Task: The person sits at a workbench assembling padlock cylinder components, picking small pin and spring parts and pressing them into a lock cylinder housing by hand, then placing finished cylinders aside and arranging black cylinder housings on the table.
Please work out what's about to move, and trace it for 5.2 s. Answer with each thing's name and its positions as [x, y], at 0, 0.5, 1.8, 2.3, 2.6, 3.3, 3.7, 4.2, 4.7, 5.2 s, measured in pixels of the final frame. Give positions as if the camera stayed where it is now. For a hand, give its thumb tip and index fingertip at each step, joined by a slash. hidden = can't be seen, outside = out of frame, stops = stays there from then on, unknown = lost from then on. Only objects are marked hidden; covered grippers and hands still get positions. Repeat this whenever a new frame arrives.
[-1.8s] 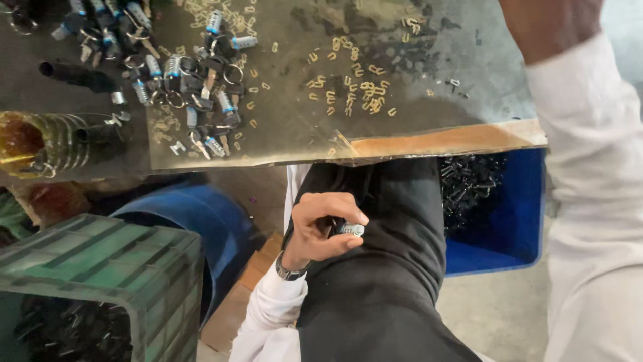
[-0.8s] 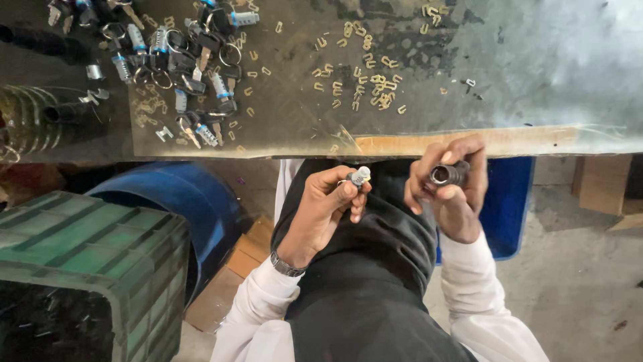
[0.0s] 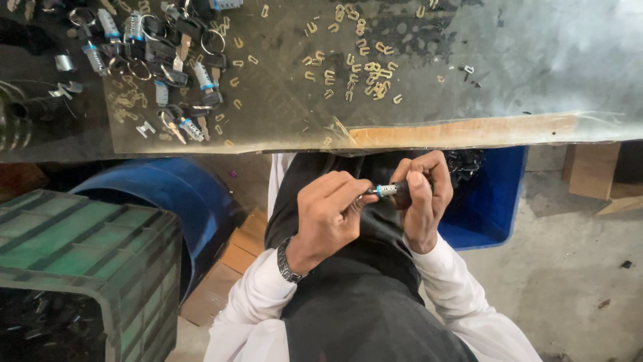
silver lock cylinder with keys: [383, 190] [382, 182] [398, 183] [386, 156] [370, 130] [321, 109] [296, 87] stops
black cylinder housing: [406, 193] [394, 183] [412, 184] [410, 157] [412, 135] [373, 133] [398, 147] [376, 171] [369, 168] [362, 170]
small silver metal clip: hidden hidden hidden hidden hidden [338, 118] [363, 142] [348, 178] [342, 165] [345, 170]
left hand: [376, 194]/[368, 188] [371, 199]/[374, 191] [396, 194]/[387, 181] [373, 160]/[369, 152] [354, 134]/[356, 123] [304, 103]/[308, 97] [287, 82]/[276, 65] [343, 179]/[344, 166] [343, 176]/[343, 157] [351, 181]/[347, 156]
right hand: [416, 171]/[415, 177] [393, 165]/[392, 173] [422, 160]/[416, 175] [425, 126]/[412, 147] [423, 111]/[412, 120] [338, 127]/[334, 98] [359, 154]/[362, 141] [366, 174]/[356, 179] [392, 165]/[367, 158] [379, 171]/[360, 161]

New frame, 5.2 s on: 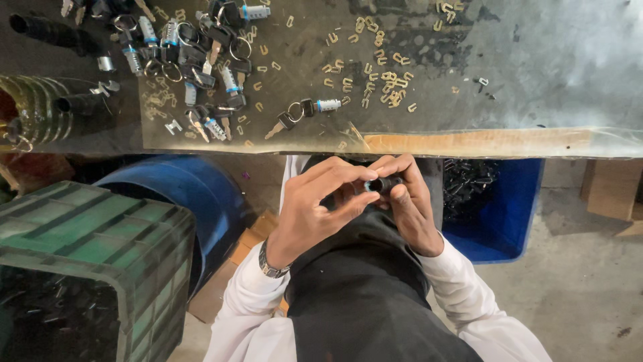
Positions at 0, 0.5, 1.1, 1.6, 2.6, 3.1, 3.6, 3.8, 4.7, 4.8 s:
silver lock cylinder with keys: [327, 105] [327, 105] [321, 100] [349, 186] [380, 200] [386, 195] hidden hidden hidden hidden
black cylinder housing: [384, 185] [385, 185] [396, 179] [396, 181] [422, 192] [413, 195] [415, 191] [435, 191] hidden hidden
silver lock cylinder with keys: [228, 79] [228, 79] [228, 79] [228, 79] [228, 79] [228, 79] [228, 79] [228, 79] [405, 184] [416, 193]
left hand: [373, 196]/[371, 173] [375, 202]/[370, 152] [310, 116]/[308, 90] [331, 188]/[356, 175] [369, 209]/[385, 220] [377, 200]/[377, 211] [392, 208]/[391, 204] [423, 207]/[423, 191] [371, 203]/[357, 158] [361, 178]/[348, 142]
right hand: [401, 189]/[382, 175] [400, 190]/[383, 175] [378, 187]/[384, 169] [409, 177]/[392, 168] [439, 179]/[432, 178] [428, 173]/[422, 181] [409, 177]/[415, 192] [442, 181]/[438, 194] [399, 187]/[372, 179] [401, 187]/[379, 191]

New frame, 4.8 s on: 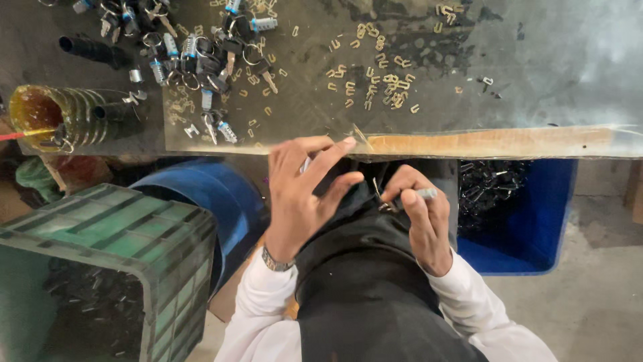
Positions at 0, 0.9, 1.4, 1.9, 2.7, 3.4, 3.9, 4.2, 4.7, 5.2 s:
silver lock cylinder with keys: [423, 195] [406, 183] [392, 179] [389, 177] [391, 178] [371, 206] [375, 170] [370, 189] [385, 193] [403, 190]
black cylinder housing: hidden hidden hidden hidden hidden hidden hidden [569, 150] [438, 194] [425, 192]
left hand: [364, 179]/[349, 143] [371, 180]/[373, 171] [372, 181]/[367, 162] [374, 178]/[371, 172] [379, 180]/[374, 172] [385, 217]/[384, 198] [357, 175]/[383, 162] [364, 196]/[385, 189] [378, 198]/[385, 201] [394, 195]/[390, 188]
right hand: [404, 187]/[384, 193] [408, 185]/[393, 184] [399, 187]/[399, 179] stops

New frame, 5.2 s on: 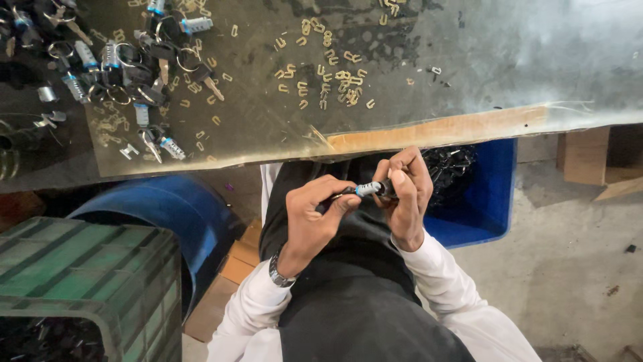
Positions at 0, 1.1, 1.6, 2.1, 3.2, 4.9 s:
silver lock cylinder with keys: [196, 24] [196, 20] [358, 183] [359, 172] [349, 181] [322, 178]
left hand: [359, 196]/[354, 189] [193, 38]/[186, 13] [334, 169]/[321, 134] [307, 166]/[309, 158] [338, 183]/[335, 174] [309, 181]/[336, 165]
right hand: [398, 169]/[396, 174] [376, 188]/[377, 176] [333, 186]/[330, 179] [364, 182]/[342, 183] [356, 186]/[340, 195] unknown

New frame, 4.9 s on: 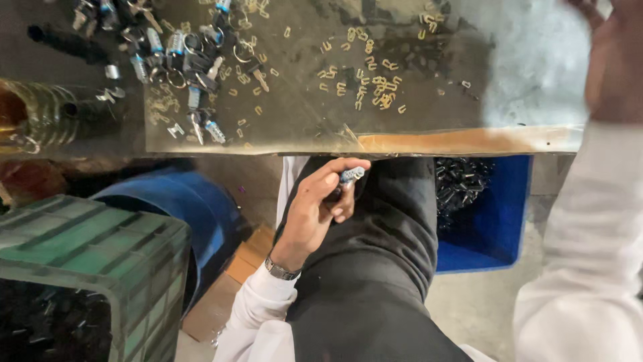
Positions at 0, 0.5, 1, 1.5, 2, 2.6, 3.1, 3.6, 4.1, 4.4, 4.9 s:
silver lock cylinder with keys: [351, 176] [370, 199] [389, 193] [414, 202] [413, 206] hidden hidden hidden hidden hidden hidden
black cylinder housing: hidden [418, 192] [411, 195] [421, 207] [419, 209] hidden hidden hidden hidden hidden hidden
silver lock cylinder with keys: hidden hidden hidden hidden hidden hidden [263, 33] [389, 198] [392, 190] [378, 178] [376, 175]
left hand: [339, 178]/[364, 166] [361, 202]/[370, 201] [377, 198]/[372, 189] [401, 219]/[410, 206] [401, 215]/[409, 197] [280, 126]/[276, 111] [251, 45]/[241, 41] [370, 148]/[360, 106] [338, 164]/[335, 156] [354, 165]/[357, 155] [361, 172]/[359, 164]

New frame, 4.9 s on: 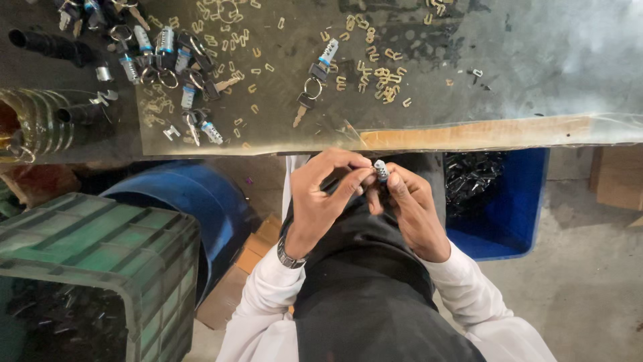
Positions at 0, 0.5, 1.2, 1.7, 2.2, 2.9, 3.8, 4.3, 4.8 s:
silver lock cylinder with keys: [381, 171] [379, 173] [382, 220] [352, 209] [355, 170] [371, 183] [389, 192] [405, 193] [400, 196]
black cylinder housing: hidden hidden hidden hidden hidden [454, 167] [413, 191] [431, 188] [424, 196]
left hand: [364, 169]/[362, 161] [368, 175]/[364, 167] [378, 220]/[380, 203] [360, 221]/[361, 203] [353, 182]/[370, 165] [364, 191]/[376, 191] [378, 196]/[374, 189] [393, 198]/[393, 190] [390, 201]/[394, 204]
right hand: [394, 173]/[366, 183] [391, 177]/[368, 188] [399, 220]/[389, 215] unknown

